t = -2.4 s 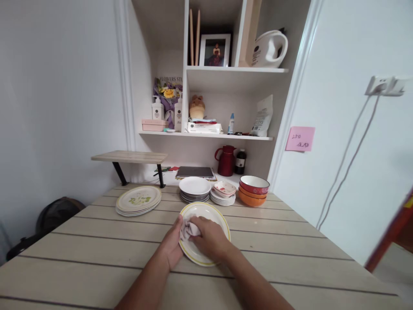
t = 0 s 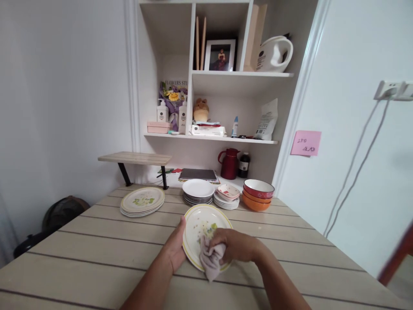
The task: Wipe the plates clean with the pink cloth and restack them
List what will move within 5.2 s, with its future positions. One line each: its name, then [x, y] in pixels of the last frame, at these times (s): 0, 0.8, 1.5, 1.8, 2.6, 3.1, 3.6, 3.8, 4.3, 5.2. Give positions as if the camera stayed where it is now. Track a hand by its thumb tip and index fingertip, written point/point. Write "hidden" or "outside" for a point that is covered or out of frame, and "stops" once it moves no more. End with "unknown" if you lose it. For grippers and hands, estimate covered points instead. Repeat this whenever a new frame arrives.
pink cloth: [212, 256] [215, 219] [196, 217] [204, 212] [197, 234] [215, 221] [206, 244] [193, 250] [215, 218] [208, 216]
left hand: [187, 217]/[204, 219] [194, 223]/[193, 215] [196, 222]/[197, 217] [196, 223]/[197, 217] [190, 218]/[199, 216] stops
right hand: [222, 266]/[209, 254] [218, 225]/[220, 222] [199, 226]/[193, 217] [209, 219]/[203, 211] [206, 245]/[196, 235] [222, 229]/[218, 221] [216, 256]/[206, 242] [202, 256]/[195, 250] [222, 226]/[218, 219] [215, 225]/[211, 216]

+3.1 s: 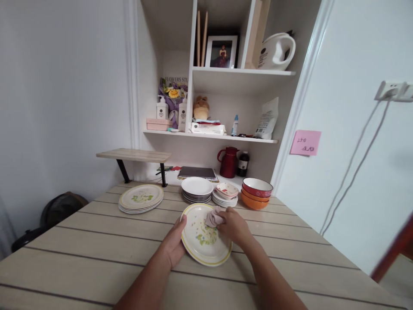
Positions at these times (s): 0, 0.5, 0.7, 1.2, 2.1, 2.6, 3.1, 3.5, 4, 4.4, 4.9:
pink cloth: [214, 219] [204, 241] [192, 246] [213, 215] [207, 213] [209, 212] [189, 229] [220, 236] [205, 207] [193, 218] [222, 234]
right hand: [220, 226]/[216, 219] [213, 253]/[204, 239] [200, 252]/[193, 246] [220, 224]/[217, 216] [213, 222]/[209, 213] [213, 223]/[209, 207] [194, 248]/[186, 240] [223, 243]/[220, 237] [202, 220]/[203, 206] [197, 231]/[192, 219] [225, 244]/[220, 234]

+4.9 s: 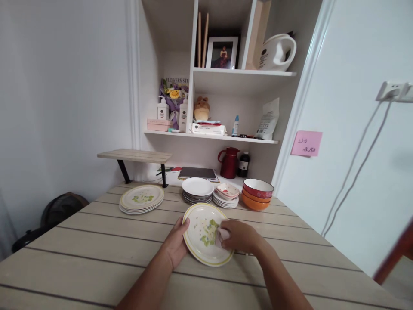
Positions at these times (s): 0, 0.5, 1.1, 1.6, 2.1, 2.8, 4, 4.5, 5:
pink cloth: [223, 235] [199, 213] [207, 241] [210, 212] [208, 249] [217, 221] [216, 214] [211, 253] [208, 209]
right hand: [226, 245]/[221, 235] [202, 225]/[198, 214] [212, 252]/[207, 245] [216, 222]/[209, 212] [217, 258]/[207, 248] [220, 229]/[220, 223] [221, 223]/[217, 217] [216, 266]/[211, 253] [210, 221]/[207, 211]

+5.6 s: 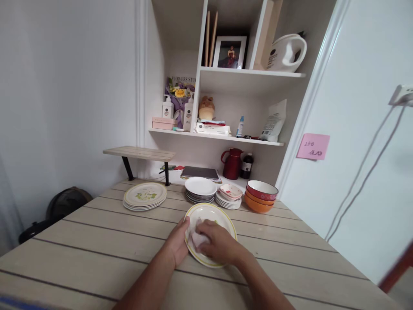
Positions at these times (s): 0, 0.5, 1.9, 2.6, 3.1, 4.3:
yellow-rimmed floral plate: [210, 235] [210, 236] [215, 242] [212, 236] [211, 238] [211, 234]
pink cloth: [199, 237] [223, 229] [202, 211] [221, 219] [196, 229] [209, 259]
left hand: [193, 217]/[196, 214] [197, 219]/[196, 216] [200, 221]/[202, 215] [199, 221]/[196, 218] [191, 212]/[205, 215] [198, 219]/[198, 217]
right hand: [201, 251]/[197, 237] [222, 235]/[220, 228] [204, 224]/[202, 215] [224, 227]/[225, 221] [201, 244]/[197, 238] [220, 269]/[207, 258]

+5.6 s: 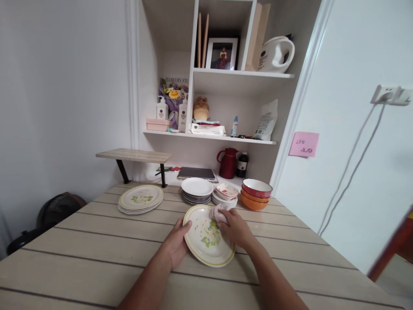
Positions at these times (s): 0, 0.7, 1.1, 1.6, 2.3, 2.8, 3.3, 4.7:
yellow-rimmed floral plate: [209, 235] [208, 234] [207, 234] [207, 231] [208, 233] [204, 231] [200, 223] [202, 231]
pink cloth: [220, 214] [200, 226] [220, 233] [195, 220] [197, 232] [218, 214] [220, 210] [221, 220]
left hand: [195, 222]/[193, 219] [192, 217]/[193, 218] [191, 218]/[191, 219] [190, 217]/[192, 215] [190, 217]/[192, 217] [190, 218]/[189, 216] [184, 213]/[185, 207] [192, 220]/[188, 211]
right hand: [220, 224]/[218, 212] [209, 240]/[200, 224] [224, 244]/[219, 234] [196, 231]/[195, 221] [196, 243]/[196, 233] [217, 225]/[218, 218] [217, 221]/[223, 198] [217, 225]/[216, 207]

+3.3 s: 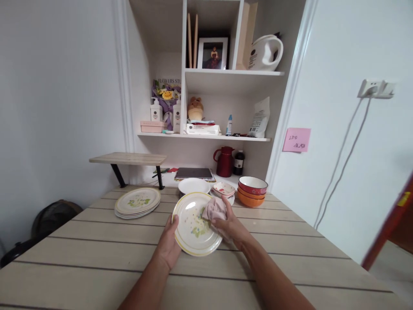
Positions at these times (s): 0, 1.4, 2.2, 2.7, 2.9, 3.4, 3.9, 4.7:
yellow-rimmed floral plate: [197, 224] [199, 232] [217, 232] [215, 232] [215, 225] [210, 229] [211, 235] [214, 241]
pink cloth: [216, 210] [218, 220] [229, 217] [234, 208] [237, 203] [236, 205] [219, 201] [201, 205]
left hand: [181, 215]/[182, 208] [189, 222]/[185, 212] [195, 246]/[213, 226] [203, 252]/[218, 234] [213, 246]/[217, 230] [201, 225]/[205, 223] [204, 231]/[208, 225] [205, 234]/[209, 226]
right hand: [214, 221]/[219, 197] [214, 225]/[213, 207] [227, 221]/[224, 208] [230, 203]/[228, 197] [236, 199]/[236, 194] [235, 201]/[238, 191] [219, 207]/[217, 198] [206, 213]/[199, 201]

